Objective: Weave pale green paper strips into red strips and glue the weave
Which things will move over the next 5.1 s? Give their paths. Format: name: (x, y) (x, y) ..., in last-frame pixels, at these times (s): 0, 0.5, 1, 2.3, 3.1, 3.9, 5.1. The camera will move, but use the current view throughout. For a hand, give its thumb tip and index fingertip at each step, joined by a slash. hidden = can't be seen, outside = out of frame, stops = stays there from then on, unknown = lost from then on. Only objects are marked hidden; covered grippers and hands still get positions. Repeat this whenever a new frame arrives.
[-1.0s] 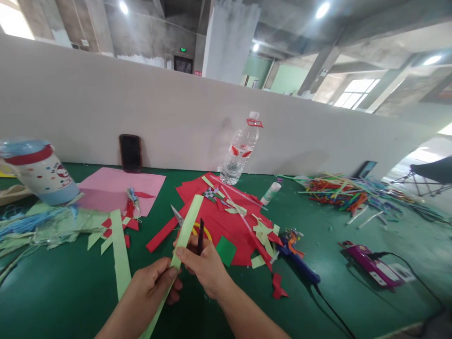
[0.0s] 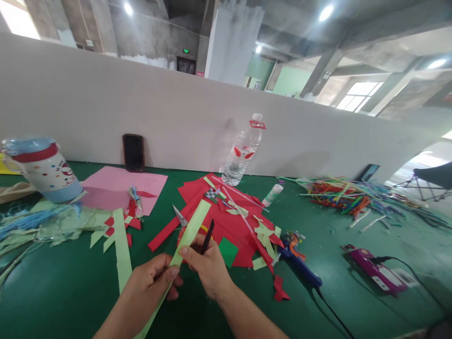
folded pale green paper strip: (177, 261) (179, 266) (180, 269) (167, 294) (167, 295) (176, 271) (190, 252)
purple craft knife: (208, 237) (219, 230) (226, 226) (212, 236) (213, 233) (230, 226) (231, 224)
left hand: (181, 264)/(176, 280) (182, 268)/(174, 288) (184, 271)/(180, 287) (182, 264)/(183, 265) (183, 268)/(181, 278) (185, 268)/(178, 287) (184, 268)/(177, 290)
right hand: (179, 248)/(183, 252) (193, 235)/(198, 241) (200, 230)/(204, 237) (184, 243)/(189, 247) (185, 241)/(193, 252) (204, 224)/(209, 235) (203, 226)/(208, 236)

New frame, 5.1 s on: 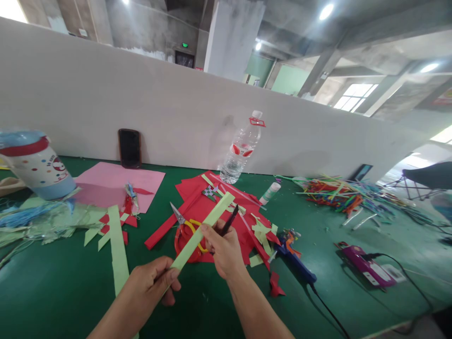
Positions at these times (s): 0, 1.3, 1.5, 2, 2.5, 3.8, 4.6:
folded pale green paper strip: (188, 250) (200, 223) (203, 220) (218, 216) (218, 217) (212, 214) (206, 215)
purple craft knife: (230, 222) (208, 231) (205, 235) (223, 226) (219, 230) (202, 245) (210, 229)
left hand: (182, 266)/(174, 288) (176, 259)/(172, 281) (176, 258)/(173, 281) (174, 259)/(167, 256) (168, 257)/(163, 269) (179, 262)/(174, 276) (180, 263)/(170, 285)
right hand: (202, 224)/(207, 233) (182, 243)/(184, 246) (176, 249)/(180, 255) (198, 226)/(207, 240) (194, 227)/(195, 244) (176, 244)/(187, 255) (183, 244)/(190, 248)

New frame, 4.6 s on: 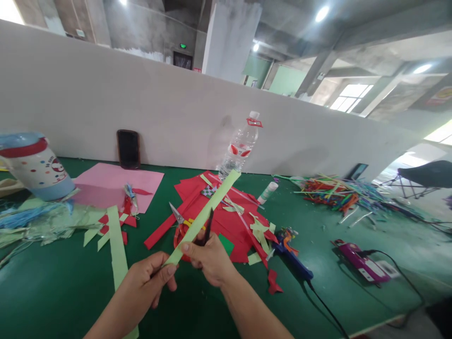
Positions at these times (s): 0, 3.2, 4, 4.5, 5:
folded pale green paper strip: (205, 214) (62, 314) (66, 301) stops
purple craft knife: (208, 228) (163, 274) (182, 321) (174, 337) (169, 333)
left hand: (179, 261)/(170, 284) outside/(118, 317) outside/(138, 330) outside/(128, 322) outside/(129, 320)
right hand: (182, 242)/(188, 247) (157, 279)/(150, 261) (195, 322)/(178, 311) (186, 333)/(173, 329) (181, 332)/(168, 324)

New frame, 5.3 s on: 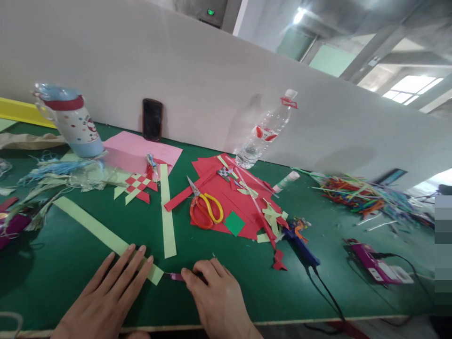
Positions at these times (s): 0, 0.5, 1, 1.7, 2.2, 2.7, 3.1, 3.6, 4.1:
folded pale green paper strip: (107, 236) (107, 236) (108, 236) (108, 236) (110, 236) (115, 241) (117, 240) (116, 239) (121, 242)
purple craft knife: (184, 277) (183, 276) (181, 275) (177, 275) (177, 270) (177, 280) (179, 275) (178, 272) (174, 273)
left hand: (146, 323)/(155, 264) (147, 326)/(158, 264) (147, 328)/(158, 265) (145, 336)/(157, 267) (146, 332)/(149, 262) (147, 335)/(154, 268) (146, 331)/(155, 267) (146, 335)/(150, 265) (146, 337)/(153, 267)
right hand: (194, 277)/(183, 270) (194, 278)/(181, 270) (191, 275)/(181, 269) (185, 275)/(176, 267) (182, 272)/(175, 266) (183, 280)/(176, 274) (186, 277)/(178, 271) (185, 273)/(176, 267) (181, 272)/(173, 268)

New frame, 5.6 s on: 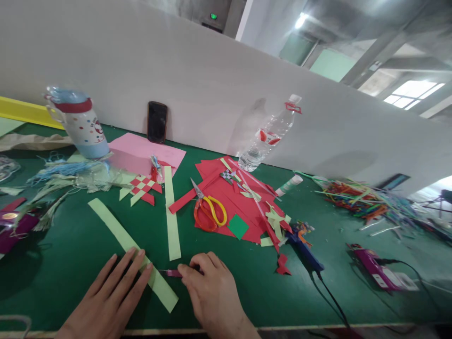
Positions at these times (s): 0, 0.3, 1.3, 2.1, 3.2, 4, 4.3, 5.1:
folded pale green paper strip: (131, 248) (138, 252) (138, 256) (139, 257) (144, 261) (146, 265) (147, 266) (151, 269)
left hand: outside/(155, 268) outside/(158, 267) (146, 325)/(158, 271) (144, 333)/(152, 266) (143, 326)/(154, 269) (142, 336)/(154, 271) (144, 334)/(155, 269) (144, 325)/(154, 267)

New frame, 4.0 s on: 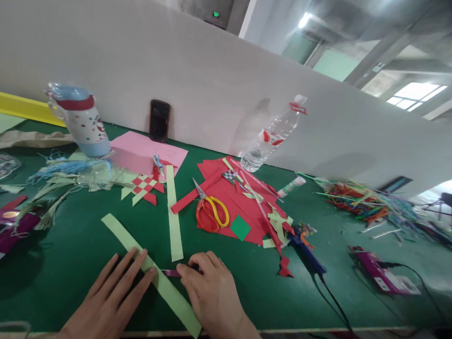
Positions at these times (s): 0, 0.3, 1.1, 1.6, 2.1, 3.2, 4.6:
folded pale green paper strip: (148, 266) (149, 267) (153, 270) (155, 275) (155, 276) (161, 283) (165, 284)
left hand: (144, 337)/(157, 272) (146, 335)/(157, 271) (146, 327)/(157, 269) (144, 332)/(154, 270) (144, 332)/(154, 269) (146, 334)/(156, 270) (146, 329)/(157, 270)

